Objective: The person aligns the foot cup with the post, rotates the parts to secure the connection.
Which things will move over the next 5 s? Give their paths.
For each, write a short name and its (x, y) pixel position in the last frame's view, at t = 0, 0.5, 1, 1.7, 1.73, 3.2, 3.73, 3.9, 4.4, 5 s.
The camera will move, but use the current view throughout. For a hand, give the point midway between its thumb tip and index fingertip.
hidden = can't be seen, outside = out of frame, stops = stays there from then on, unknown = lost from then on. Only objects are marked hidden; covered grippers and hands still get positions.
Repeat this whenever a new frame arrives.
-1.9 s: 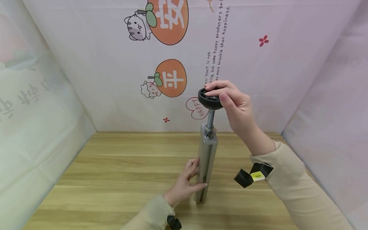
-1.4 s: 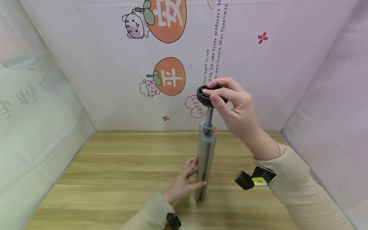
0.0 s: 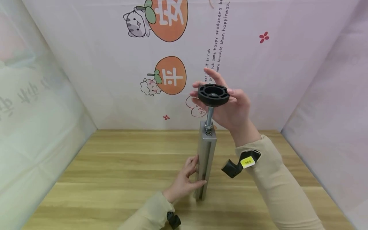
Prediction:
right hand: (218, 81) (224, 88) (220, 89) (213, 94) (212, 94) (209, 91) (219, 82) (220, 79) (224, 81) (224, 86)

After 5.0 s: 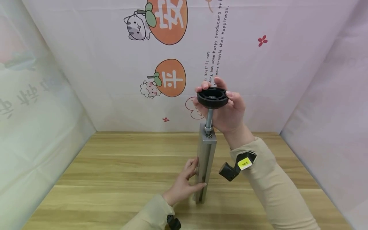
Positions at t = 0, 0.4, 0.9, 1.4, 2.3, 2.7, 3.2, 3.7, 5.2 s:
right hand: (224, 89) (221, 91) (217, 95) (214, 97) (207, 98) (206, 96) (219, 88) (219, 83) (217, 95)

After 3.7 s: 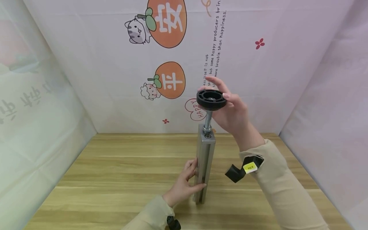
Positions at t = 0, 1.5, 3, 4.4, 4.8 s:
right hand: (217, 85) (215, 96) (204, 97) (217, 92) (219, 94)

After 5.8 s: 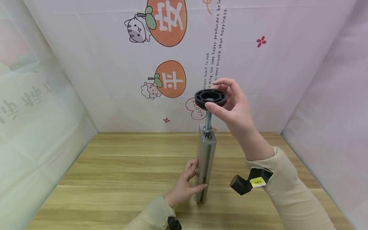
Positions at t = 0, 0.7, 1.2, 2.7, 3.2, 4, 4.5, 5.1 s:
right hand: (214, 95) (214, 95) (218, 88) (218, 96) (216, 98) (214, 96) (211, 96) (210, 96)

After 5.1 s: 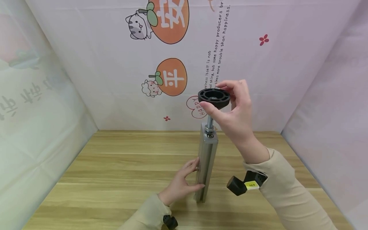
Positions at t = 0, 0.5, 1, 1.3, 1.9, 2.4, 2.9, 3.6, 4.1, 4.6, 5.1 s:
right hand: (213, 95) (220, 89) (224, 84) (225, 92) (219, 95) (217, 94) (215, 95) (224, 93) (224, 91) (223, 96) (223, 95)

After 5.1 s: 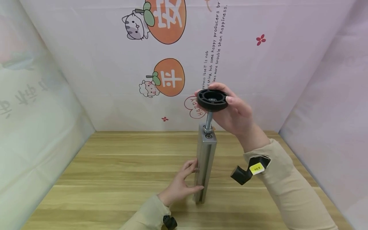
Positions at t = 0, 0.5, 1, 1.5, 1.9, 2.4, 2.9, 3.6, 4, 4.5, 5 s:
right hand: (221, 95) (216, 94) (212, 95) (214, 90) (217, 87) (220, 93) (222, 96) (217, 96) (215, 96) (209, 96) (219, 90)

